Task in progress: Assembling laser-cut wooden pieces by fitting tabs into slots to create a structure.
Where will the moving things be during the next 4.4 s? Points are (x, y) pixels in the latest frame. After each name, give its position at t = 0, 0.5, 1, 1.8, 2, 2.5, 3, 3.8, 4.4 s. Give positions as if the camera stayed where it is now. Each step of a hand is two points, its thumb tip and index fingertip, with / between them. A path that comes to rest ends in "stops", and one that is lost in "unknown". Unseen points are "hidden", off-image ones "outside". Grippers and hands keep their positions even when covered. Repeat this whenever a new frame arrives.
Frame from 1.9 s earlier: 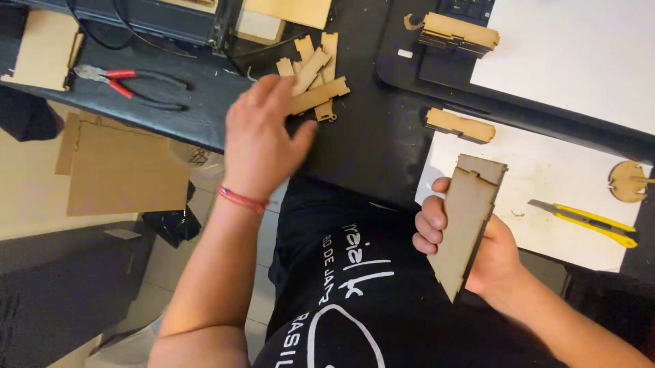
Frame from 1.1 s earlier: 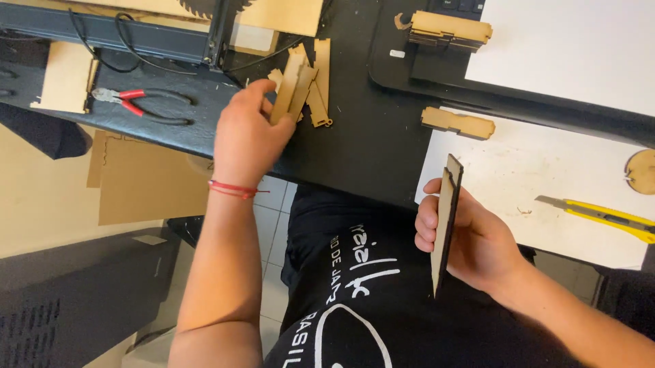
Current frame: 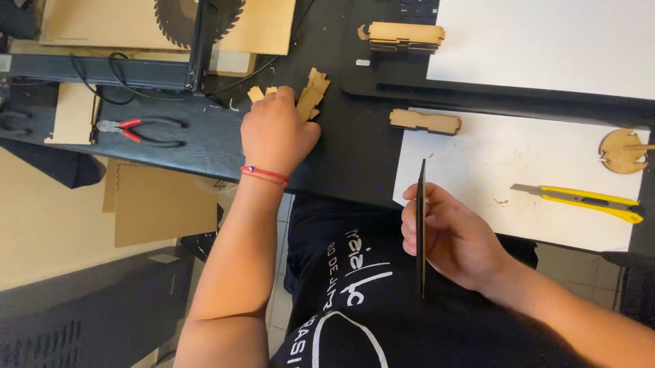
engraved wooden scoreboard panels: (421, 227) (419, 232) (419, 231) (421, 227) (414, 224) (376, 187) (308, 101) (299, 93) (299, 93)
bundle of long wooden strips: (311, 95) (258, 88) (294, 115) (317, 68) (317, 66) (304, 93) hidden hidden hidden
short notched wooden strip: (257, 95) (257, 95) (257, 95) (257, 95) (257, 95) (257, 95) (255, 110) (254, 128) (392, 144)
short tabbed wooden strip: (272, 90) (272, 90) (272, 90) (272, 90) (272, 90) (272, 90) (244, 107) (229, 118) (310, 113)
left hand: (300, 129)/(291, 109) (283, 110)/(269, 88) (313, 116)/(301, 108) (309, 83)/(308, 74) (314, 83)/(307, 72) (245, 96)/(239, 113) (246, 134)/(237, 117) (245, 141)/(231, 131) (311, 142)/(301, 102)
right hand: (426, 224)/(405, 196) (423, 229)/(401, 200) (424, 230)/(402, 200) (422, 223)/(407, 202) (425, 224)/(409, 195) (397, 201)/(387, 168) (322, 116)/(323, 79) (333, 162)/(331, 118) (418, 149)/(422, 136)

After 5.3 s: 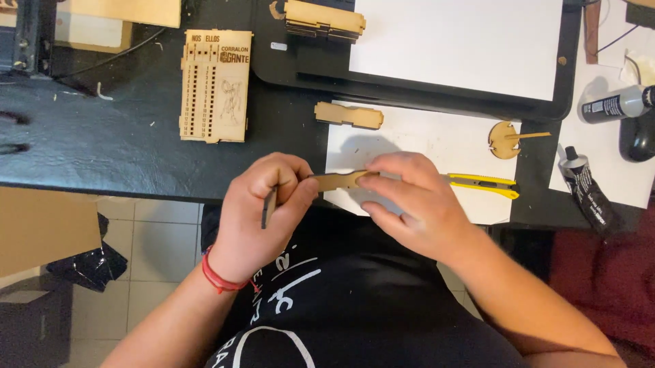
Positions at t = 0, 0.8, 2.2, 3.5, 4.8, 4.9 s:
short notched wooden strip: (341, 181) (346, 116) hidden hidden hidden hidden
short tabbed wooden strip: (269, 206) (291, 159) (299, 38) hidden hidden hidden
tall stack of tabbed wooden strips: (323, 21) (323, 21) (323, 21) (344, 150) (380, 231) (380, 231)
left hand: (312, 182)/(279, 206) (295, 179)/(289, 168) (293, 55)/(312, 61) (341, 157)/(346, 95) (369, 243)/(386, 213) (369, 242)/(387, 219)
right hand: (365, 199)/(363, 181) (359, 127)/(360, 110) (334, 63)/(319, 36) (349, 183)/(353, 90) (354, 247)/(344, 232) (354, 247)/(344, 231)

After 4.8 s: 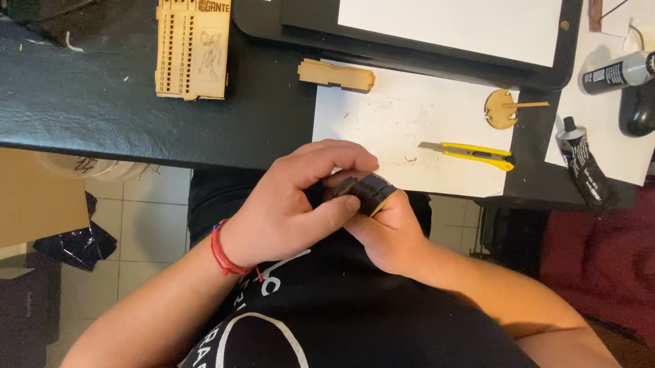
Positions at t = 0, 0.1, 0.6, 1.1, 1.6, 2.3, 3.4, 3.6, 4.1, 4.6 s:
tall stack of tabbed wooden strips: (366, 192) (366, 192) (360, 193) (357, 193) (353, 198) (347, 215) (330, 179) (330, 174) (328, 146) outside
left hand: (352, 199)/(371, 167) (353, 197)/(372, 173) (348, 209)/(368, 179) (352, 205)/(371, 181) (360, 216)/(379, 193) (381, 250)/(402, 198) (343, 222)/(338, 123) (343, 215)/(339, 117) (342, 170)/(328, 115) (304, 158)/(286, 92)
right hand: (338, 206)/(329, 194) (338, 207)/(328, 193) (338, 211)/(329, 194) (335, 213)/(328, 201) (339, 219)/(327, 208) (329, 248)/(315, 215) (320, 184)/(297, 182) (316, 179)/(301, 183) (308, 168)/(306, 154) outside

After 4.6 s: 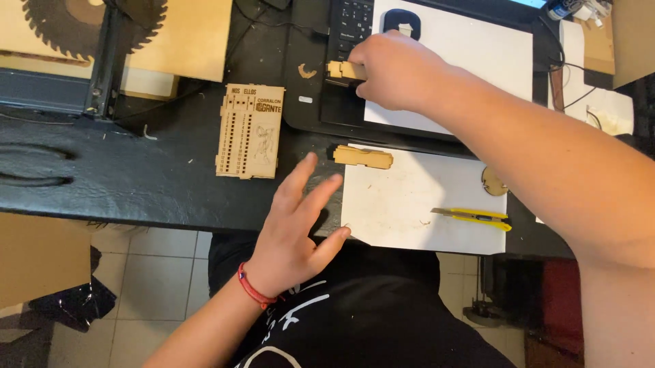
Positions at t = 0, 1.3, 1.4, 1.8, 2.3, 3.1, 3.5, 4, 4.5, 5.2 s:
stack of notched wooden strips: (362, 157) (362, 157) (362, 157) (362, 157) (370, 156) (363, 175) (383, 178) (404, 182) (406, 184) (408, 175)
left hand: (346, 228)/(337, 180) (314, 65)/(307, 25) (310, 74)/(306, 23) (349, 149)/(350, 136) (355, 152)/(353, 143) (344, 184)/(358, 162) (380, 191)/(382, 157) (415, 202)/(417, 151) (407, 184)/(417, 140) (399, 182)/(413, 142)
right hand: (364, 90)/(381, 83) (389, 87)/(381, 47) (402, 90)/(391, 52) (398, 164)/(387, 153) (404, 170)/(403, 169) (457, 243)/(461, 243) (389, 193)/(386, 158) (404, 204)/(375, 180) (414, 203)/(405, 197) (410, 205)/(391, 184)

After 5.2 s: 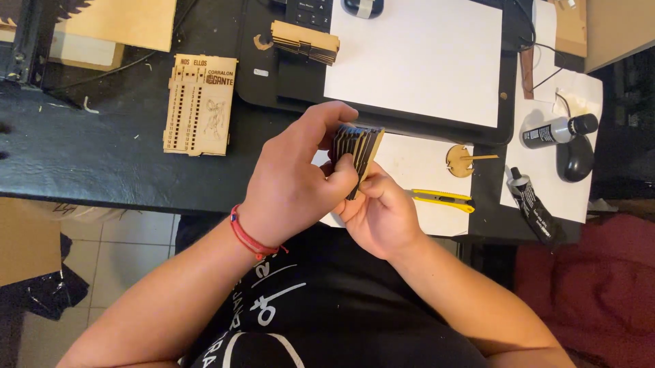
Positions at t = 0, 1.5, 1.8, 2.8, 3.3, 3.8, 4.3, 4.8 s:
stack of notched wooden strips: (356, 156) (329, 177) (309, 176) (306, 166) (286, 81) (299, 84) stops
left hand: (340, 162)/(352, 118) (352, 189)/(361, 169) (333, 190)/(340, 162) (326, 179)/(317, 124) (296, 133)/(258, 76) (285, 102)/(258, 54) (273, 87)/(269, 49) (261, 26)/outside
right hand: (359, 188)/(340, 166) (321, 190)/(314, 185) (309, 191)/(311, 164) (319, 179)/(315, 163) (303, 98)/(323, 93) (328, 106)/(327, 67) (324, 105)/(321, 69) (324, 105)/(321, 69)

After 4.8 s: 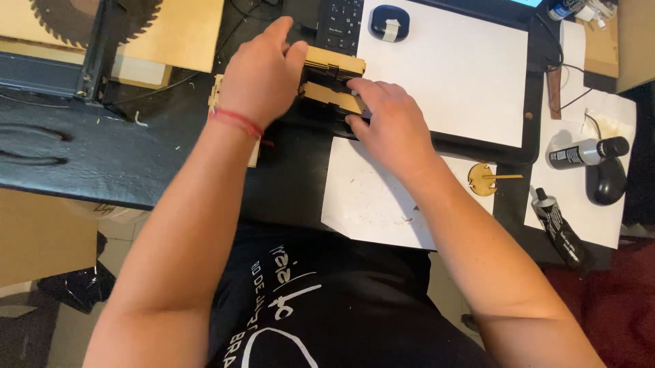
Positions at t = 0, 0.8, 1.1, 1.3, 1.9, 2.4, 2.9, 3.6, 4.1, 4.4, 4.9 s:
engraved wooden scoreboard panels: (218, 97) (218, 97) (218, 97) (218, 97) (218, 97) (218, 97) (221, 120) (177, 121) (136, 120) (156, 127) (149, 155)
tall stack of tabbed wooden strips: (334, 64) (315, 15) (300, 32) (317, 73) (335, 94) stops
stack of notched wooden strips: (333, 100) (331, 92) (335, 66) stops
left hand: (300, 47)/(289, 24) outside (263, 11)/(262, 2) (286, 53)/(278, 35) (313, 77)/(299, 57) (219, 96)/(197, 100) (247, 162)/(218, 125) (188, 171)/(183, 150) (156, 169)/(153, 162) (185, 183)/(174, 178) (228, 207)/(201, 167)
right hand: (352, 119)/(352, 86) (353, 109)/(356, 84) (357, 83)/(357, 57) (362, 80)/(361, 50) (368, 116)/(365, 87) (385, 166)/(378, 142) (255, 158)/(249, 133) (244, 167)/(236, 146) (249, 177)/(240, 166) (233, 167)/(235, 130) (266, 140)/(263, 128)

